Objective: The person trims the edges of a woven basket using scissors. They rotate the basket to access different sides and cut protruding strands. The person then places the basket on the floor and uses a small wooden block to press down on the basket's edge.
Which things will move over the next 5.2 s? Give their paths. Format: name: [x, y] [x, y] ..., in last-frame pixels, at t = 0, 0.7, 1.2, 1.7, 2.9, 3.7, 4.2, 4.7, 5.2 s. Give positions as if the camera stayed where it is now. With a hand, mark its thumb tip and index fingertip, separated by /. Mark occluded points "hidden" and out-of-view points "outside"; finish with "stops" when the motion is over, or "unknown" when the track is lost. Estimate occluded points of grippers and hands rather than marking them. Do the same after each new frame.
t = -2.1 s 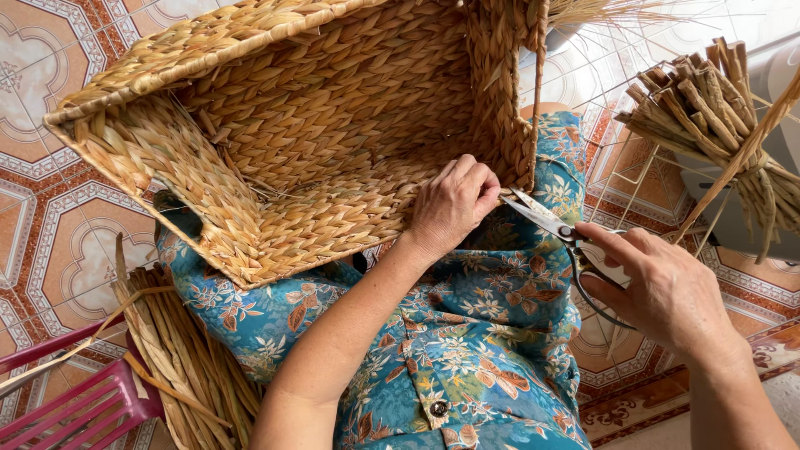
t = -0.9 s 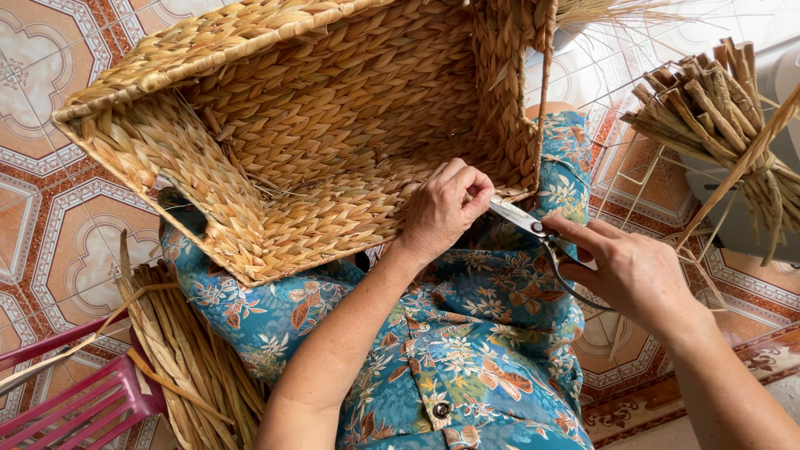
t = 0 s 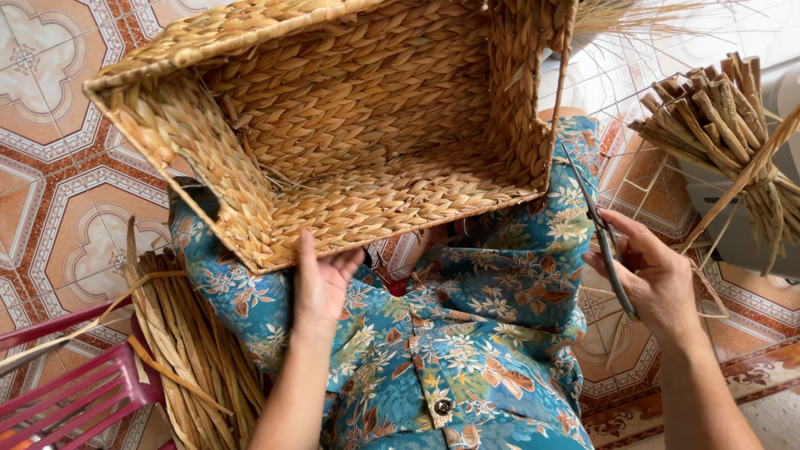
woven rectangular basket: [356, 115] [261, 114] [279, 127] [297, 142] [326, 112] [334, 106] stops
metal scissors with dark handles: [600, 228] [548, 223] [482, 250] [475, 253] [475, 238] [419, 233] [438, 225] [413, 196] [405, 211]
left hand: [315, 235]/[338, 224] [57, 179]/[49, 136] unknown
right hand: [587, 262]/[600, 216] [545, 264]/[552, 213] [486, 286]/[486, 238] [476, 294]/[483, 241] [485, 285]/[481, 230] [434, 268]/[425, 224] [453, 274]/[451, 218] [416, 242]/[423, 193] [415, 238]/[412, 198]

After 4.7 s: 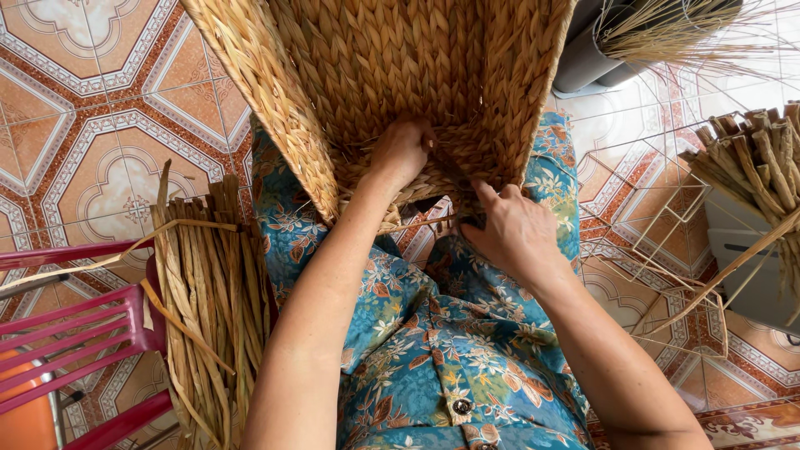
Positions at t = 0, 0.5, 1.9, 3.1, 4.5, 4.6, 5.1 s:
metal scissors with dark handles: [468, 185] [455, 199] [431, 196] [424, 202] [429, 217] [425, 227] [396, 222]
left hand: [426, 144]/[431, 144] [406, 124]/[422, 123] [380, 155]/[383, 150] [369, 142]/[367, 132] [355, 179]/[355, 171] stops
right hand: [463, 231]/[478, 184] [460, 227]/[463, 188] [439, 226]/[440, 183] [441, 236]/[434, 191] [447, 252]/[441, 209] [440, 255]/[432, 214] [407, 252]/[404, 210]

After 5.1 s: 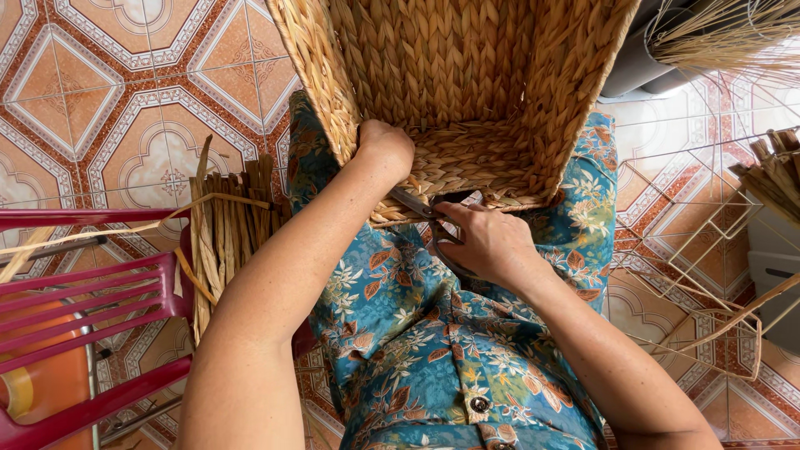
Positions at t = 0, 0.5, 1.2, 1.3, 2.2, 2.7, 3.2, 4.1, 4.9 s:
woven rectangular basket: [444, 77] [446, 80] [444, 80] [440, 79] [452, 78] [458, 76] [455, 74] [471, 94] [475, 115]
metal scissors with dark handles: [431, 215] [426, 216] [424, 227] [453, 238] [580, 234] [572, 231] [582, 240] [524, 237] [575, 181]
short dried strand offcut: hidden hidden [425, 170] [427, 183] [515, 185] [506, 193] [289, 195] [307, 109] [317, 87]
left hand: [390, 167]/[388, 160] [390, 167]/[388, 159] [402, 166]/[399, 163] [414, 171]/[415, 175] [531, 184]/[526, 183] [532, 179]/[526, 181] [335, 168]/[268, 127] [340, 76]/[334, 11] [351, 122]/[291, 20]
right hand: [439, 246]/[439, 204] [434, 241]/[433, 205] [434, 250]/[431, 215] [458, 267]/[459, 222] [580, 283]/[595, 229] [578, 276]/[582, 226] [579, 281]/[590, 234] [528, 277]/[540, 225] [525, 191]/[562, 159]

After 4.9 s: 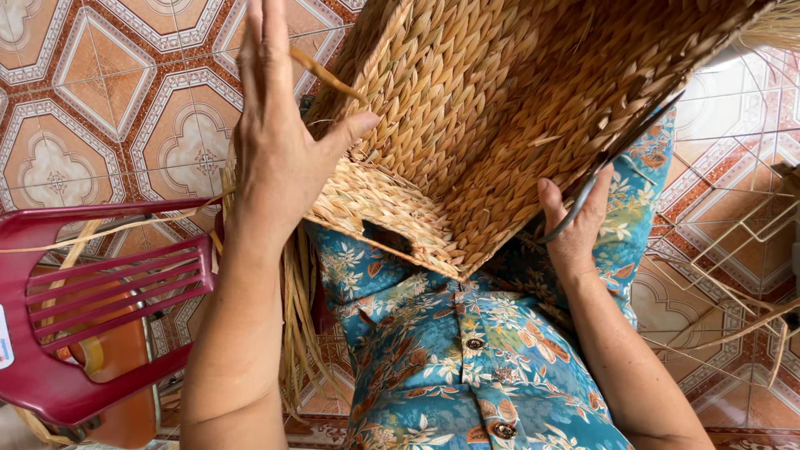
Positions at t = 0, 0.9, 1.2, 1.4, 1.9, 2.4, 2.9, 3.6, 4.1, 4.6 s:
woven rectangular basket: [494, 100] [464, 80] [447, 79] [430, 81] [416, 79] [426, 73] [426, 79] stops
metal scissors with dark handles: [598, 172] [615, 150] [594, 155] [579, 153] [568, 144] [576, 149] [578, 145] stops
left hand: [363, 112]/[300, 5] [408, 161]/[425, 144] [438, 171]/[447, 173] [439, 173]/[448, 178] [453, 174]/[449, 180] [465, 149]/[488, 139] [455, 196]/[457, 171] [438, 189]/[443, 179] [447, 176]/[458, 163] [471, 183]/[473, 179]
right hand: [544, 182]/[584, 148] [568, 160]/[617, 116] [556, 164]/[604, 111] [547, 158]/[588, 105] [538, 152]/[566, 103] [547, 157]/[572, 105] [545, 157]/[574, 103] stops

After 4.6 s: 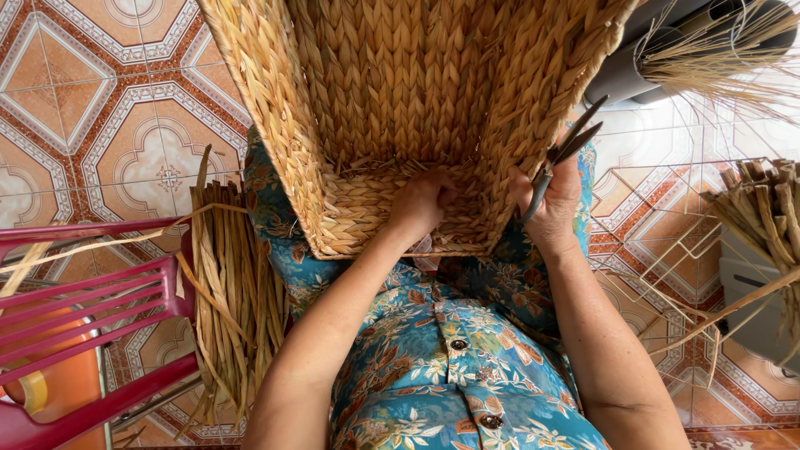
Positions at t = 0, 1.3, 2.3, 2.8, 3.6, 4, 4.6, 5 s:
woven rectangular basket: [406, 95] [417, 100] [429, 93] [413, 100] [434, 109] [448, 116] [440, 115] [435, 114]
metal scissors with dark handles: [550, 160] [483, 243] [474, 249] [555, 106] [563, 149] [503, 244] [522, 239] [555, 246]
left hand: [450, 194]/[452, 191] [450, 190]/[448, 189] [444, 181]/[443, 179] [438, 180]/[439, 170] [283, 108]/[261, 59] [393, 29]/[452, 25] unknown
right hand: [518, 172]/[551, 121] [478, 279]/[499, 240] [483, 285]/[492, 251] [511, 122]/[555, 99] [512, 160]/[543, 140] [495, 276]/[511, 235] [523, 279]/[531, 234] [550, 287]/[564, 240]

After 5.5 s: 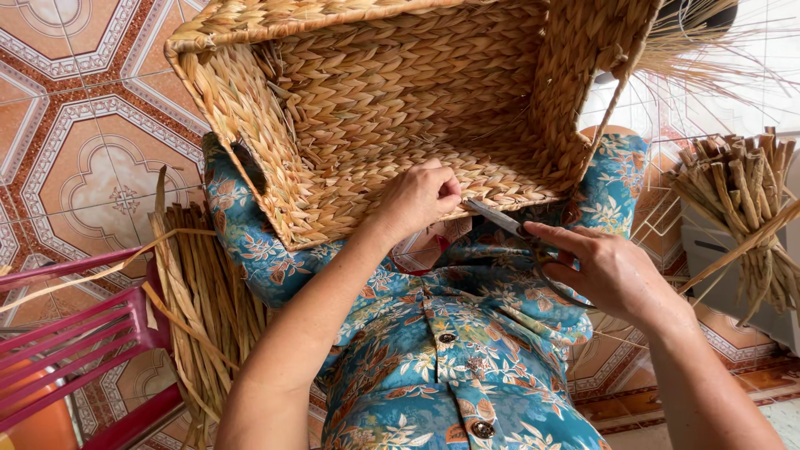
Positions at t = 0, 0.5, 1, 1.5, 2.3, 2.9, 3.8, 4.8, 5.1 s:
metal scissors with dark handles: [525, 231] [520, 220] [570, 226] [578, 231] [594, 228] [565, 224] [572, 231] [562, 232] [551, 226]
left hand: [457, 197]/[449, 195] [458, 195]/[452, 196] [472, 186]/[488, 178] [505, 181]/[499, 182] [531, 181]/[538, 185] [517, 173]/[517, 173] [503, 174]/[497, 172] [479, 150]/[484, 148] [479, 197]/[474, 191]
right hand: [543, 269]/[529, 220] [533, 252]/[515, 213] [583, 270]/[576, 220] [587, 271]/[590, 226] [579, 260]/[593, 222] [575, 265]/[578, 214] [582, 270]/[582, 224] [575, 266]/[569, 223] [555, 267]/[561, 219]

